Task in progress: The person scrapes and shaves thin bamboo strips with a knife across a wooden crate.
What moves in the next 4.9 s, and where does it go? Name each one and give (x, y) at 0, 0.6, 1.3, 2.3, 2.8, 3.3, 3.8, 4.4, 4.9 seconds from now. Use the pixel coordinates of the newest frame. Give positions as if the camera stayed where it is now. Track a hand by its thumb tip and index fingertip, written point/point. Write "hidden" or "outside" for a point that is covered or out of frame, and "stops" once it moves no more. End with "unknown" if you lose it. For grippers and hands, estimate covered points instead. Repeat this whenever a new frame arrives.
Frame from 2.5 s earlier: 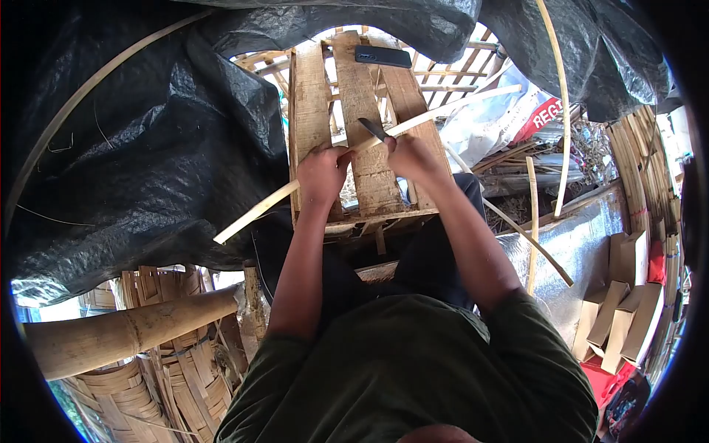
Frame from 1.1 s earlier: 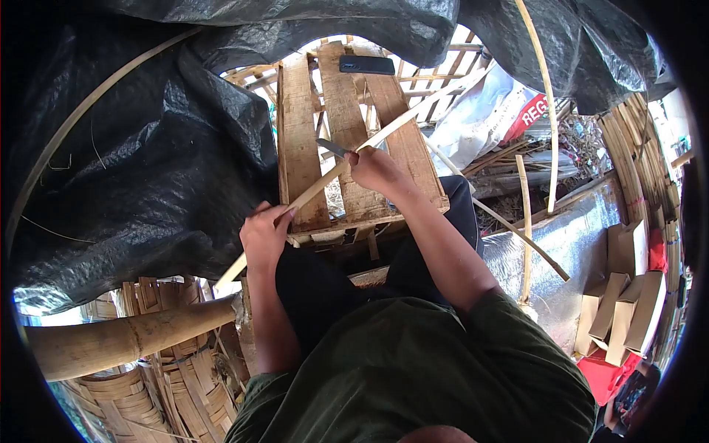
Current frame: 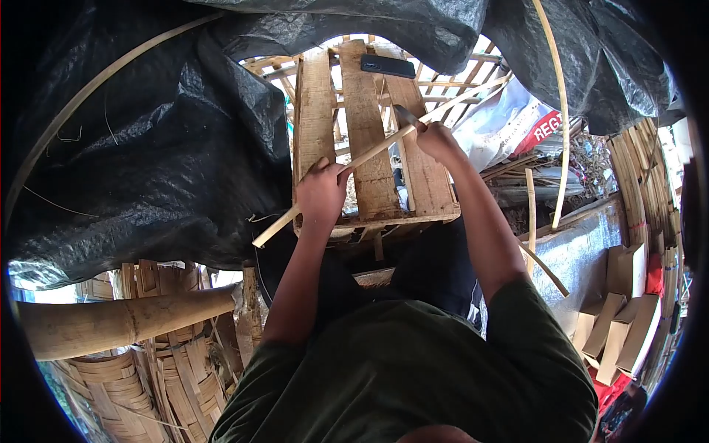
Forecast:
knife with pink handle: (415, 122) (384, 142) (418, 119) (408, 131) (441, 120) (455, 101) (441, 106) (439, 118) (414, 128)
right hand: (408, 128)/(419, 142) (392, 146)/(403, 161) (417, 120)/(423, 135) (412, 136)/(416, 149) (427, 125)/(436, 140) (442, 114)/(447, 126) (439, 109)/(441, 124) (433, 119)/(447, 135) (416, 133)/(428, 153)

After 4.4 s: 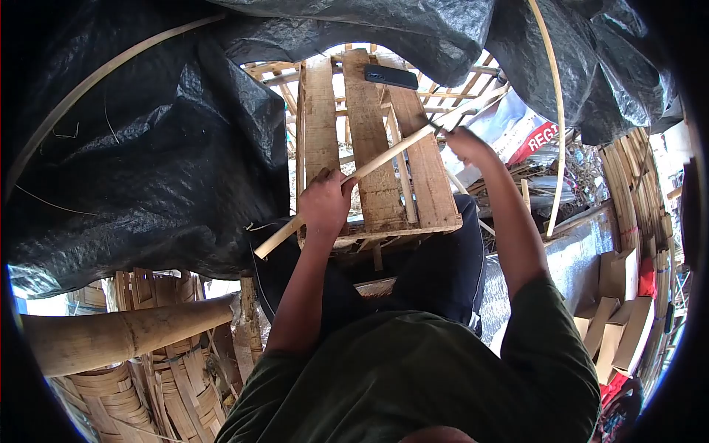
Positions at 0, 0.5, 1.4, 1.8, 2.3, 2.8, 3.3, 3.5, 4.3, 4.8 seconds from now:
knife with pink handle: (442, 131) (418, 140) (412, 143) (437, 126) (413, 141) (409, 147) (463, 103) (426, 132) (438, 133) (438, 120)
right hand: (437, 131)/(449, 147) (420, 145)/(431, 165) (421, 143)/(434, 168) (438, 128)/(446, 143) (425, 150)/(430, 157) (414, 157)/(425, 173) (445, 126)/(445, 133) (434, 141)/(436, 148) (433, 133)/(438, 146) (433, 113)/(433, 134)

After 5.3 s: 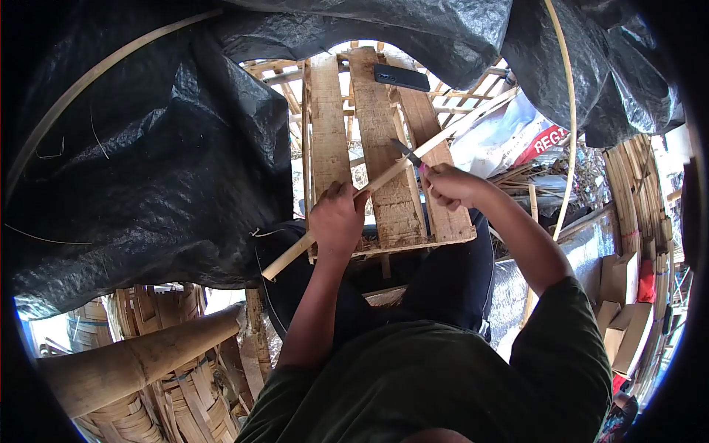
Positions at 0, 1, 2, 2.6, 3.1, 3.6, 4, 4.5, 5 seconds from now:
long thin bamboo strip: (390, 174) (387, 175) (389, 175) (387, 176) (385, 177) (392, 177) (388, 181) (390, 179) (409, 170)
knife with pink handle: (415, 161) (434, 145) (447, 143) (409, 168) (439, 144) (440, 153) (423, 161) (421, 156) (431, 127)
right hand: (424, 173)/(430, 184) (435, 150)/(441, 163) (436, 147)/(441, 163) (413, 177)/(422, 197) (436, 151)/(440, 164) (439, 155)/(442, 173) (423, 169)/(431, 184) (425, 163)/(439, 179) (441, 129)/(450, 141)

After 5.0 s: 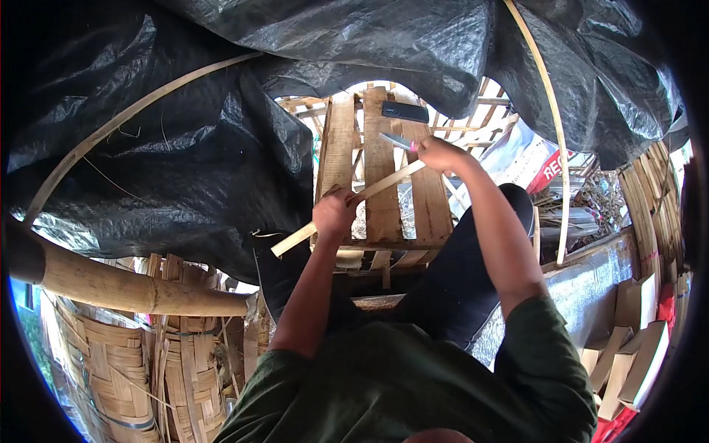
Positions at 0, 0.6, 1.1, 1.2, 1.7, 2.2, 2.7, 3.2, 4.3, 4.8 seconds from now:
long thin bamboo strip: (390, 181) (397, 178) (401, 174) (402, 172) (384, 154) (381, 160) stops
knife with pink handle: (407, 145) (405, 154) (420, 132) (416, 125) (425, 114) (431, 145) (426, 145) (419, 146) (447, 127) (403, 157)
left hand: (363, 197)/(351, 198) (370, 202)/(358, 196) (370, 199)/(357, 194) (365, 197)/(352, 196) (330, 184)/(324, 181) (349, 178)/(341, 181) stops
right hand: (412, 146)/(425, 157) (415, 160)/(419, 162) (426, 137)/(430, 143) (425, 129)/(429, 136) (428, 120)/(431, 128) (429, 144)/(437, 158) (429, 147)/(434, 160) (420, 148)/(426, 163) (443, 131)/(441, 137) (405, 165)/(411, 174)

